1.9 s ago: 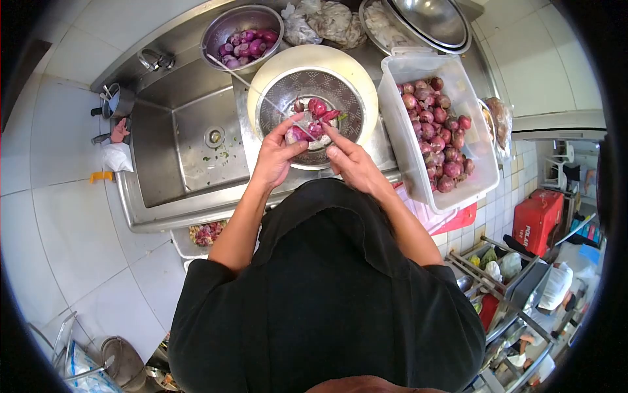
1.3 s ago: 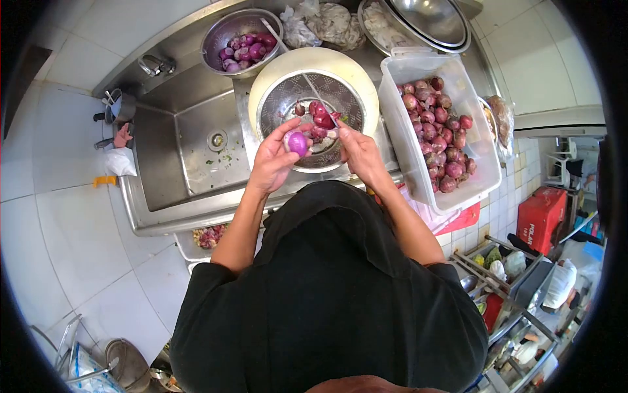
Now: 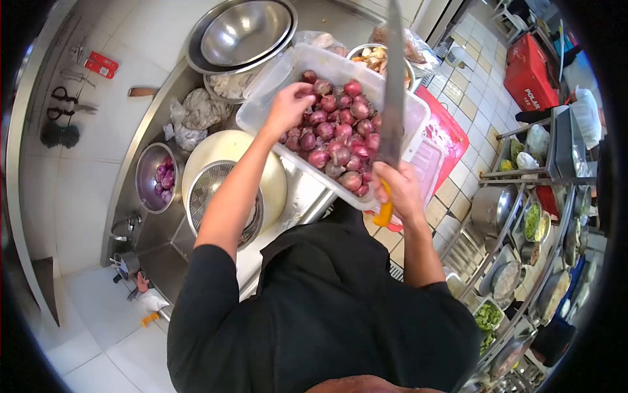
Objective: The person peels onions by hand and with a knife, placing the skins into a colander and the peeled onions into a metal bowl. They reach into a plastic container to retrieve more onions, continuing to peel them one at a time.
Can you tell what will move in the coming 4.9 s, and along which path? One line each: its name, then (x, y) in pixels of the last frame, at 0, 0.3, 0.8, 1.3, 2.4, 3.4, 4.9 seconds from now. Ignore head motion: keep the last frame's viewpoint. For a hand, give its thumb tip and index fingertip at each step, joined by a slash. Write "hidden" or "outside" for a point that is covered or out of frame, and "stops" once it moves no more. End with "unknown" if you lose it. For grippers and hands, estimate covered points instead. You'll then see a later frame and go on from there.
long knife with yellow handle: (394, 108) (435, 122) (260, 146) (198, 228) (201, 200) (191, 225) (199, 194)
red onion: hidden (353, 87) (242, 168) (203, 238) (212, 230) (197, 223) (203, 220)
left hand: (312, 99)/(309, 89) (362, 93)/(347, 83) (242, 171)/(235, 147) (206, 234)/(195, 226) (211, 238)/(206, 218) (196, 228)/(189, 215) (201, 224)/(196, 211)
right hand: (378, 164)/(377, 176) (414, 170)/(407, 165) (290, 193)/(289, 175) (231, 238)/(230, 218) (215, 202)/(226, 221) (221, 235)/(221, 217) (210, 192)/(217, 211)

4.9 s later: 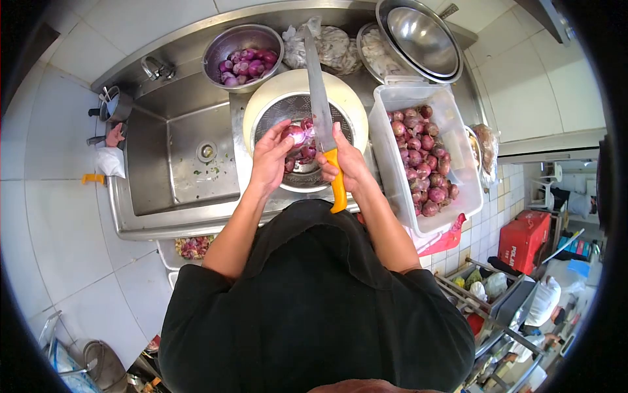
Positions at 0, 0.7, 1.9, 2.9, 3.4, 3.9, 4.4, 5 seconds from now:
long knife with yellow handle: (321, 113) (276, 128) (272, 138) (273, 137) (279, 130) (284, 123) (297, 116) (306, 113)
red onion: (293, 136) (292, 136) (291, 145) (290, 145) (295, 156) (293, 149) (301, 156) (295, 153)
left hand: (291, 138)/(291, 121) (285, 136)/(294, 125) (296, 153)/(292, 131) (281, 146)/(291, 140) (300, 160)/(297, 145) (296, 156)/(294, 133) (302, 166)/(301, 141) (291, 157)/(295, 137)
right hand: (341, 123)/(316, 140) (306, 157)/(307, 135) (310, 166)/(308, 144) (310, 167)/(310, 144) (312, 163)/(308, 148) (315, 158)/(313, 142) (323, 150)/(310, 146) (325, 141)/(317, 141)

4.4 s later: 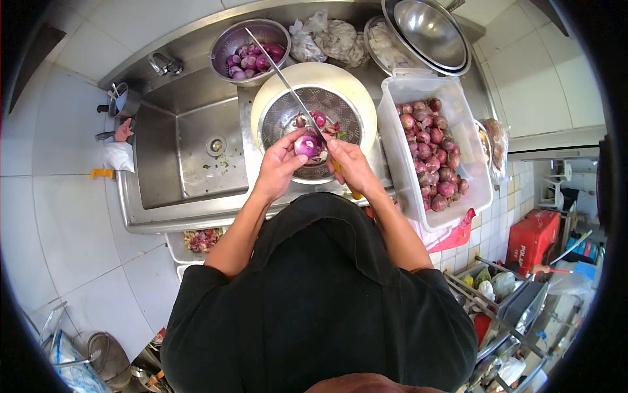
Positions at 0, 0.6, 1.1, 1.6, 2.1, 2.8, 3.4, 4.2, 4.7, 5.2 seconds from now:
long knife with yellow handle: (303, 107) (312, 104) (288, 111) (338, 96) (378, 121) (511, 232) (496, 201) (498, 199) (502, 190) (299, 143)
red onion: (307, 146) (301, 144) (298, 140) (284, 139) (263, 53) hidden hidden hidden hidden hidden
red onion: hidden hidden hidden hidden hidden hidden hidden (448, 187) (443, 173) (298, 157)
left hand: (308, 157)/(307, 132) (297, 147)/(301, 128) (310, 144)/(304, 125) (287, 146)/(287, 122) (271, 56)/(259, 40) (466, 226)/(479, 209) (357, 137)/(358, 124) (442, 193)/(451, 184) (440, 170)/(447, 161) (306, 159)/(303, 136)
right hand: (329, 141)/(316, 137) (331, 132)/(324, 132) (319, 148)/(315, 136) (350, 125)/(339, 147) (388, 151)/(368, 152) (493, 242)/(493, 232) (483, 215)/(479, 210) (480, 217)/(480, 208) (463, 213)/(460, 209) (326, 180)/(337, 154)

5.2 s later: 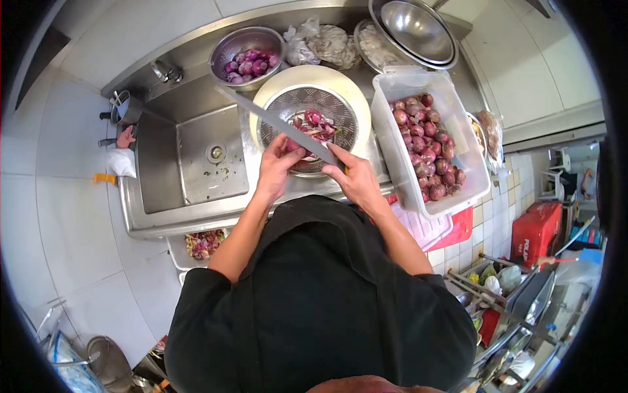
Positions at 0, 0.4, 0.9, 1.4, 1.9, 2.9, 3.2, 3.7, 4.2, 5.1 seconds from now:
long knife with yellow handle: (296, 135) (272, 150) (304, 151) (301, 145) (288, 139) (301, 103) (307, 105) (318, 102) (321, 111) (299, 114)
red onion: (295, 148) (296, 141) (298, 157) (283, 136) (294, 140) (305, 128) (307, 130) (306, 128) (297, 130) (296, 151)
left hand: (303, 150)/(299, 129) (297, 151)/(294, 135) (304, 165)/(302, 145) (285, 144)/(279, 126) (299, 147)/(292, 131) (315, 138)/(300, 117) (317, 140)/(301, 119) (306, 134)/(309, 118) (284, 128)/(296, 117) (294, 156)/(300, 138)
right hand: (323, 168)/(333, 145) (302, 171)/(315, 140) (331, 168)/(343, 152) (331, 167)/(335, 154) (316, 165)/(322, 143) (319, 131)/(316, 127) (323, 128)/(313, 138) (336, 115)/(324, 141) (336, 120)/(328, 142) (325, 134)/(325, 157)

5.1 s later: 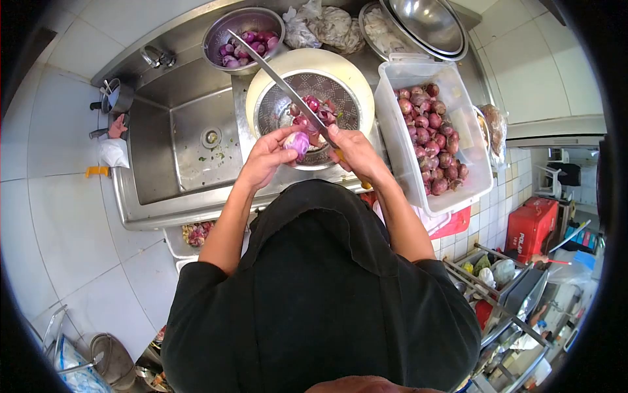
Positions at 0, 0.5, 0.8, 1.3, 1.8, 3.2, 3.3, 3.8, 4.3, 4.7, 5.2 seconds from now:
long knife with yellow handle: (300, 104) (281, 112) (268, 126) (299, 97) (285, 114) (294, 105) (274, 125) (325, 93) (368, 107) (484, 171) (493, 194)
red onion: (296, 144) (294, 132) (295, 131) (301, 137) (299, 144) (292, 136) (296, 132) (284, 134) (239, 53) hidden hidden
left hand: (294, 150)/(300, 130) (287, 133)/(296, 118) (292, 139)/(295, 126) (302, 146)/(305, 126) (306, 158)/(303, 128) (301, 145)/(297, 120) (304, 145)/(300, 120) (287, 150)/(284, 118) (246, 54)/(237, 49) (417, 123)/(423, 109) (434, 190)/(445, 182)
right hand: (329, 127)/(327, 150) (315, 142)/(319, 124) (305, 151)/(305, 124) (323, 133)/(318, 124) (320, 146)/(314, 133) (325, 131)/(331, 109) (312, 147)/(317, 117) (338, 121)/(326, 122) (379, 142)/(370, 134) (479, 196)/(461, 189) (485, 215)/(472, 204)

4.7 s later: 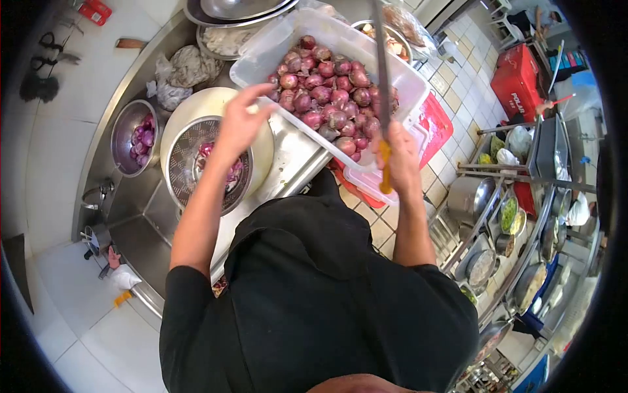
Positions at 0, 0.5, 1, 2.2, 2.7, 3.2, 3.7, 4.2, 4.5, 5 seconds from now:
long knife with yellow handle: (384, 88) (425, 98) (227, 141) (179, 157) (185, 153) (181, 151) (186, 191) (190, 188) (182, 156) (180, 214)
red onion: hidden (373, 126) (214, 153) (185, 192) (196, 184) (188, 197) (179, 195) (182, 196) (199, 192) (202, 198)
left hand: (274, 106)/(271, 88) (368, 135)/(375, 119) (220, 161)/(208, 133) (182, 205)/(176, 176) (210, 188)/(188, 170) (188, 196)/(180, 182) (176, 193)/(172, 181) (188, 193)/(184, 182) (201, 194)/(194, 177) (205, 205)/(199, 186)
right hand: (396, 120)/(374, 127) (430, 128)/(410, 126) (267, 169)/(267, 149) (197, 155)/(202, 185) (199, 150)/(210, 175) (198, 156)/(212, 173) (213, 197)/(216, 177) (215, 198)/(222, 179) (209, 172)/(219, 164) (212, 213)/(201, 187)

